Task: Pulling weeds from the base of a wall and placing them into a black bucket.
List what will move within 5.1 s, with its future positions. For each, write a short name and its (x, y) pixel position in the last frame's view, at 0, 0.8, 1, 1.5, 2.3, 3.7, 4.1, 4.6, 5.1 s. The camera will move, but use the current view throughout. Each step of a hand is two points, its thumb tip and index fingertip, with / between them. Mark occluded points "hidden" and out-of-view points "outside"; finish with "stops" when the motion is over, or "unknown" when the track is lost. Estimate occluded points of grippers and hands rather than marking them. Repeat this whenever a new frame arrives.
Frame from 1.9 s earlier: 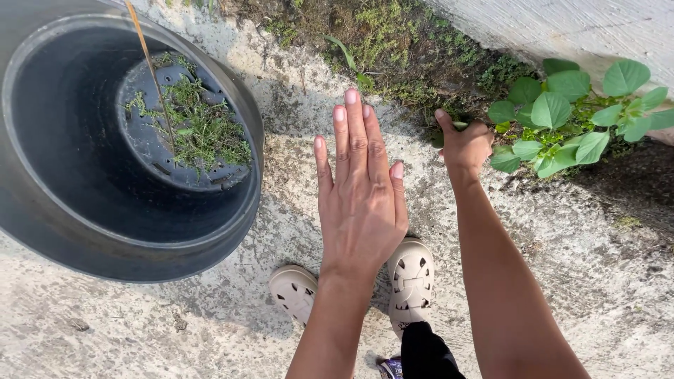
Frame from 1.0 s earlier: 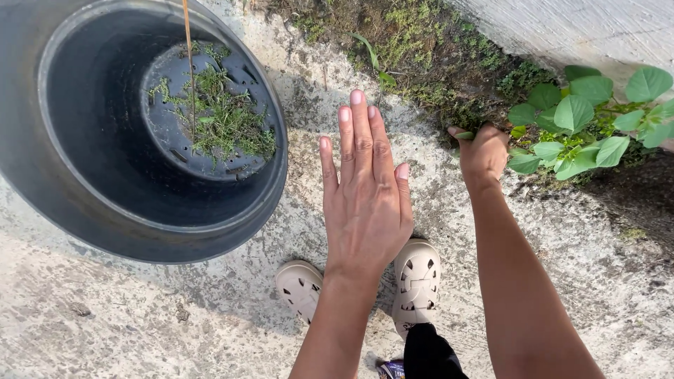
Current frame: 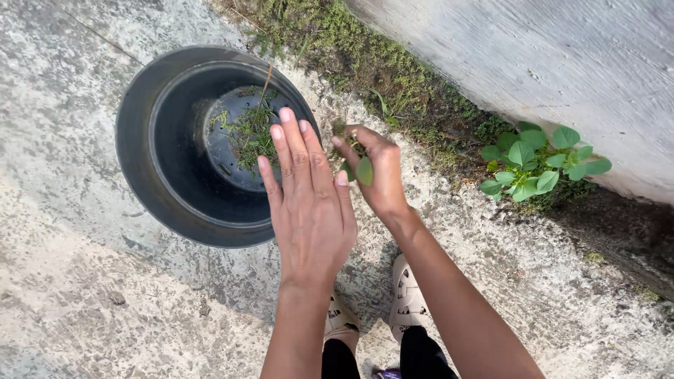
small weed clump with an oval leaf: (356, 160) (282, 177) stops
large broad-leaved weed: (539, 162) (597, 203) (594, 219) (545, 283) (529, 235) (300, 204) (236, 193) stops
left hand: (339, 172)/(302, 123) (486, 245)/(478, 187) (517, 258)/(516, 204) (525, 270)/(527, 223) (525, 272)/(529, 225) (285, 245)/(220, 193) (299, 210)/(256, 165) (460, 250)/(440, 201) (509, 283)/(494, 238)
right hand: (335, 142)/(341, 137) (530, 194)/(534, 170) (535, 197)/(539, 196) (500, 225)/(497, 232) (485, 207)/(480, 206) (282, 112)/(272, 95) (322, 141)/(325, 116) (509, 214)/(513, 203) (541, 242)/(509, 222)

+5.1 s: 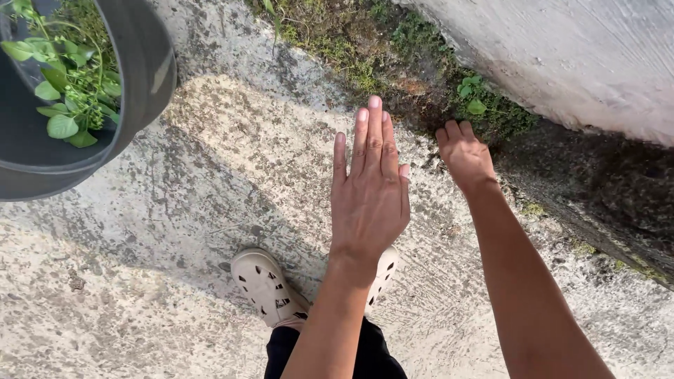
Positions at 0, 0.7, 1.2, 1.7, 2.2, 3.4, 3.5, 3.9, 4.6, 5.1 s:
bunch of small green seedlings: (473, 98) (473, 98) (473, 98) (473, 98) (487, 85) (454, 72) (438, 69) (381, 17) (368, 21) (351, 44)
left hand: (404, 164)/(382, 112) (425, 171)/(405, 123) (423, 169)/(402, 120) (428, 164)/(410, 112) (425, 155)/(404, 104) (390, 134)/(363, 80) (386, 132)/(358, 78) (357, 123)/(325, 66) (303, 115)/(266, 64) (223, 115)/(177, 69)
right hand: (477, 146)/(445, 131) (470, 160)/(444, 132) (466, 142)/(451, 127) (459, 131)/(457, 125) (473, 72)/(492, 93) (436, 64)/(467, 72) (420, 67)/(439, 62) (421, 61)/(387, 33) (397, 58)/(365, 31) (362, 56)/(351, 37)

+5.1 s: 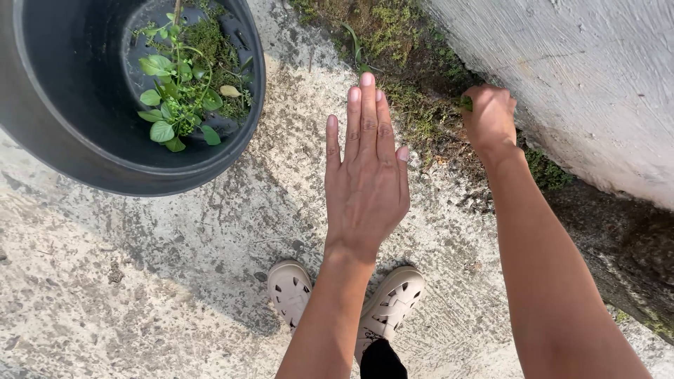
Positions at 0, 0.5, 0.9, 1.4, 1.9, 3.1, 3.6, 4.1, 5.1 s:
bunch of small green seedlings: (465, 102) (360, 47) (269, 68) (235, 54) stops
small tuft of moss: hidden hidden hidden (439, 52) (440, 50) (421, 120) (440, 145) (438, 146) (232, 95)
left hand: (399, 145)/(377, 91) (307, 121)/(264, 68) (264, 112)/(210, 61) (316, 106)/(278, 49) (341, 105)/(311, 51) (378, 147)/(357, 96) (400, 159)/(386, 107) (401, 159)/(386, 105) (211, 125)/(137, 51)
right hand: (471, 115)/(466, 95) (351, 49)/(347, 33) (273, 88)/(266, 50) (436, 76)/(435, 79) (439, 60)/(443, 46) (432, 138)/(426, 128) (444, 140)/(447, 136) (436, 142)/(437, 140) (220, 96)/(217, 78)

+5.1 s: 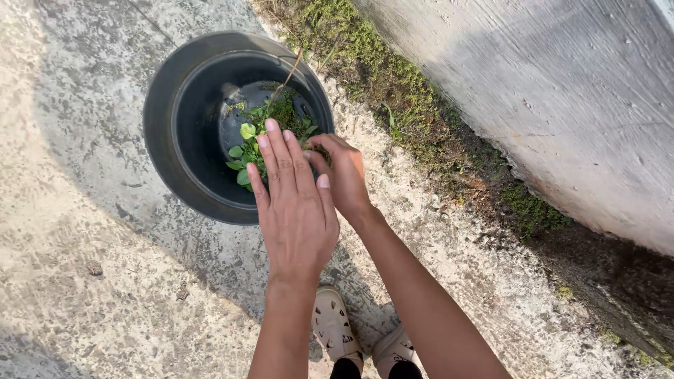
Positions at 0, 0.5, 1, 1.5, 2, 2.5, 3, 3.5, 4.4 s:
left hand: (322, 175)/(283, 132) (324, 173)/(285, 124) (393, 186)/(370, 134) (418, 173)/(401, 124) (406, 136)/(392, 90) (380, 113)/(360, 68) (360, 113)/(328, 58) (436, 191)/(419, 138) (481, 241)/(477, 193)
right hand: (310, 155)/(309, 143) (318, 171)/(317, 160) (412, 166)/(412, 157) (442, 129)/(440, 102) (438, 96)/(423, 68) (429, 66)/(416, 60) (331, 114)/(322, 83) (508, 183)/(502, 191) (504, 178)/(492, 194)

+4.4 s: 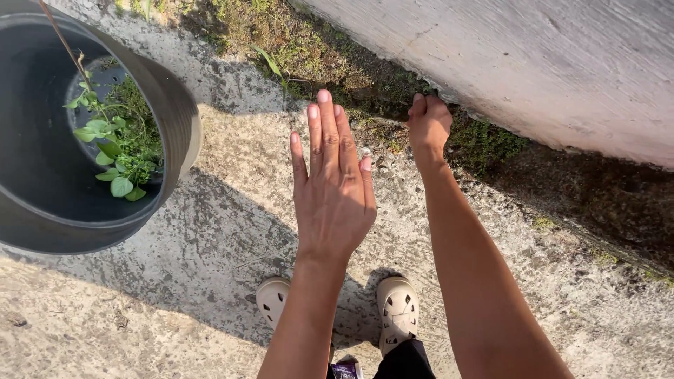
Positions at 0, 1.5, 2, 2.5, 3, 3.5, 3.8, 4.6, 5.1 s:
dark green mossy weed clump: (484, 144) (487, 159) (489, 157) (487, 149) (486, 150) (470, 159) (475, 149) (491, 155) (474, 160)
left hand: (363, 155)/(334, 104) (413, 187)/(395, 137) (417, 185)/(399, 136) (412, 184)/(393, 134) (421, 181)/(403, 131) (420, 181)/(403, 130) (421, 177)/(402, 125) (426, 181)/(407, 129) (426, 188)/(407, 138)
right hand: (420, 94)/(417, 116) (503, 156)/(502, 150) (480, 164)/(482, 162) (494, 146)/(495, 146) (477, 138)/(472, 147) (448, 155)/(449, 159) (454, 132)/(466, 141) (476, 142)/(494, 144) (470, 175)/(465, 167)

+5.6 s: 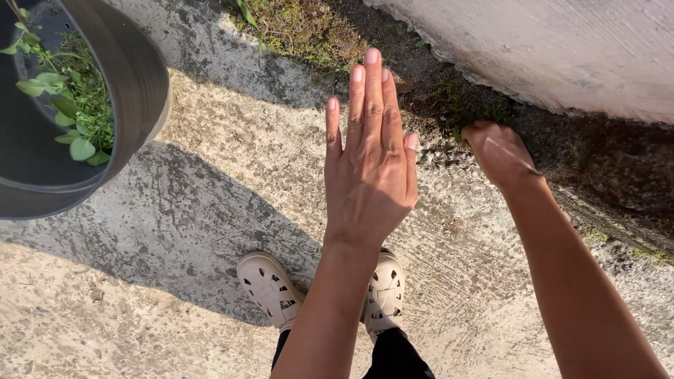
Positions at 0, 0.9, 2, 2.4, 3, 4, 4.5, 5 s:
dark green mossy weed clump: (463, 132) (457, 88) (161, 111) (26, 89) (65, 122) stops
weed with a long narrow blade: (246, 13) (246, 13) (246, 13) (246, 13) (246, 13) (269, 54) (295, 38) (372, 26)
left hand: (404, 129)/(382, 70) (373, 125)/(344, 67) (14, 156)/outside outside (64, 49)/(11, 5) (82, 52)/(37, 14) (79, 54)/(24, 11) (119, 46)/(69, 2)
right hand: (483, 150)/(472, 134) (469, 97)/(458, 89) (117, 125)/(121, 117) outside (243, 37)/(263, 57) (256, 62)/(290, 71) (313, 44)/(309, 62) (376, 18)/(385, 38)

